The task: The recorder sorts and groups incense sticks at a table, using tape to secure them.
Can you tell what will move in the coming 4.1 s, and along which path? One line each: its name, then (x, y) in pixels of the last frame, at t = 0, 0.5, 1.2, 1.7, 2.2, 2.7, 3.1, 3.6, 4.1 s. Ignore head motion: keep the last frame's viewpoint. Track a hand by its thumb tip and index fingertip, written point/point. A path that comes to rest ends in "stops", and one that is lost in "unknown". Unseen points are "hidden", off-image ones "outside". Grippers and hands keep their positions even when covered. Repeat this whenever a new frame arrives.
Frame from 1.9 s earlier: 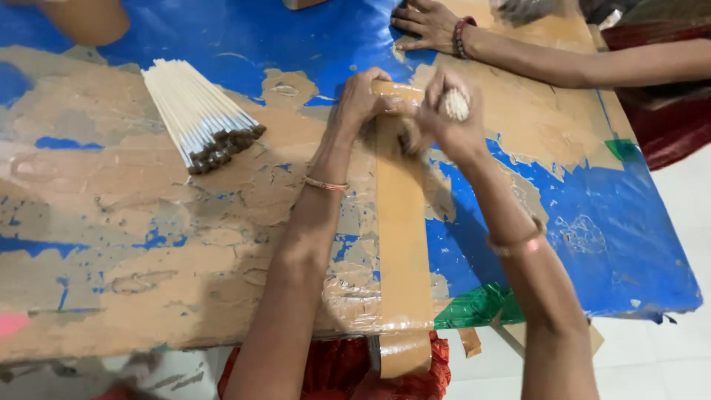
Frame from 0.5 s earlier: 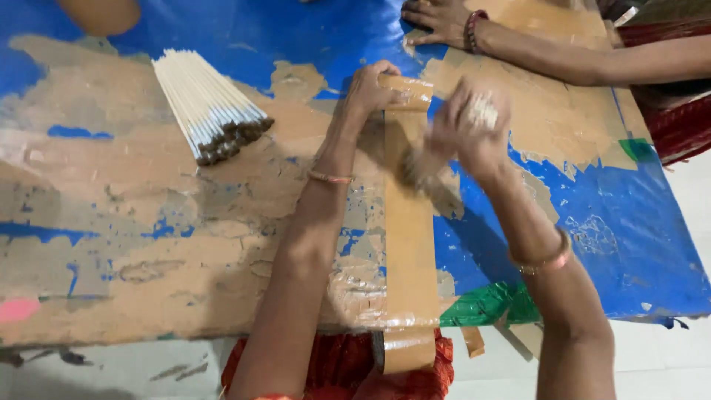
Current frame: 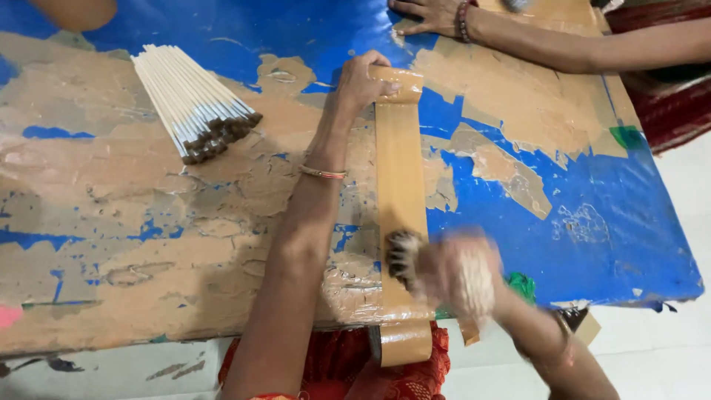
bundle of pale sticks with dark brush tips: (442, 270) (438, 83) (393, 55) (409, 319) (405, 188) (415, 127) (389, 317) (396, 87) (413, 393)
left hand: (395, 89)/(385, 68) (397, 89)/(388, 70) (424, 39)/(406, 29) (417, 185)/(401, 174) (437, 197)/(419, 188) (433, 146)/(420, 135) (430, 340)/(404, 327) (418, 97)/(410, 90) outside/(429, 390)
right hand: (429, 249)/(436, 235) (399, 86)/(412, 74) (404, 99)/(396, 83) (392, 105)/(395, 84) (385, 106)/(393, 80) (395, 99)/(396, 90) (385, 106)/(388, 81) (393, 102)/(394, 82) (388, 107)/(389, 82)

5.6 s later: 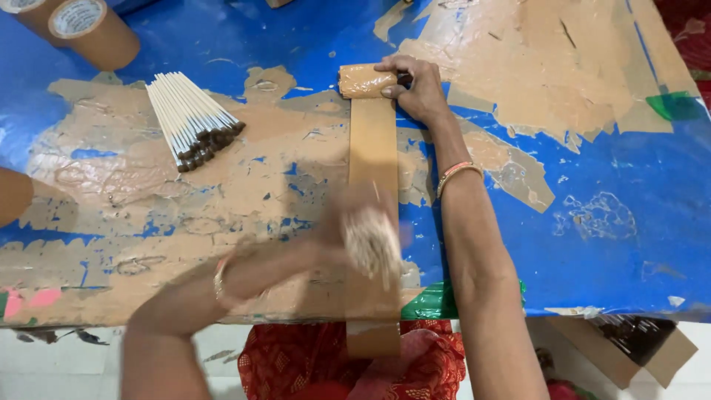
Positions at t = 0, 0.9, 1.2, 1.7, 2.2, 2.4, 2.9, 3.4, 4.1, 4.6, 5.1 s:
bundle of pale sticks with dark brush tips: (370, 236) (333, 290) (358, 182) (559, 121) (543, 145) stops
bundle of pale sticks with dark brush tips: (191, 120) (191, 120) (191, 120) (191, 120) (191, 120) (191, 120) (214, 131) (222, 135) (335, 100) (354, 111) (379, 141)
left hand: (403, 235)/(393, 222) (398, 337)/(377, 320) (403, 201)/(384, 192) (550, 161)/(578, 123) (448, 73)/(445, 43) (400, 84)/(392, 68) (428, 88)/(421, 70) (435, 91)/(418, 61) (417, 87)/(409, 67) stops
right hand: (385, 91)/(378, 67) (389, 91)/(380, 68) (389, 90)/(381, 65) (394, 89)/(389, 65) (403, 94)/(403, 53) (406, 95)/(418, 44) (230, 129)/(264, 91) (237, 134)/(233, 124) (371, 43)/(404, 33) (379, 79)/(404, 79) (407, 120)/(417, 113)

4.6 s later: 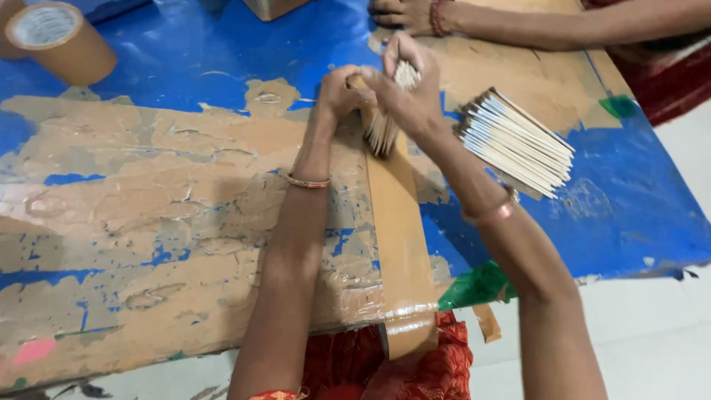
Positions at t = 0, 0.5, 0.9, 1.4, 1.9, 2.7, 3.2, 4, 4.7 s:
bundle of pale sticks with dark brush tips: (393, 109) (405, 139) (414, 150) (378, 119) (434, 291) (372, 88) (375, 94) (379, 102) (362, 81)
right hand: (365, 81)/(389, 82) (387, 122)/(399, 115) (394, 145)/(410, 140) (362, 97)/(380, 104) (427, 299)/(446, 292) (362, 48)/(384, 47) unknown

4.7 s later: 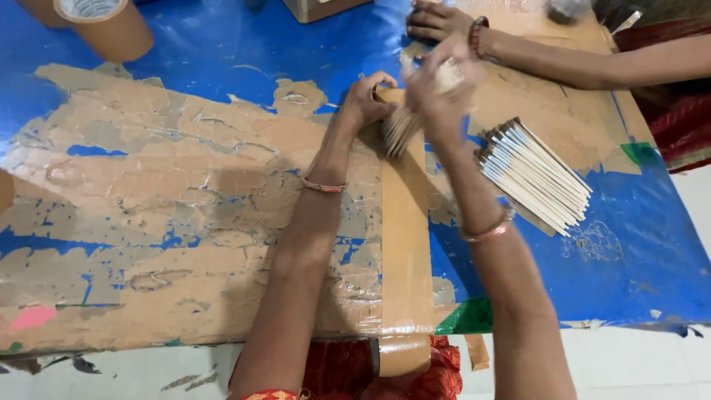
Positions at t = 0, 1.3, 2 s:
bundle of pale sticks with dark brush tips: (422, 106) (472, 320) (333, 131)
right hand: (403, 79)/(413, 76) (409, 287)/(422, 280) (293, 172)/(261, 166)

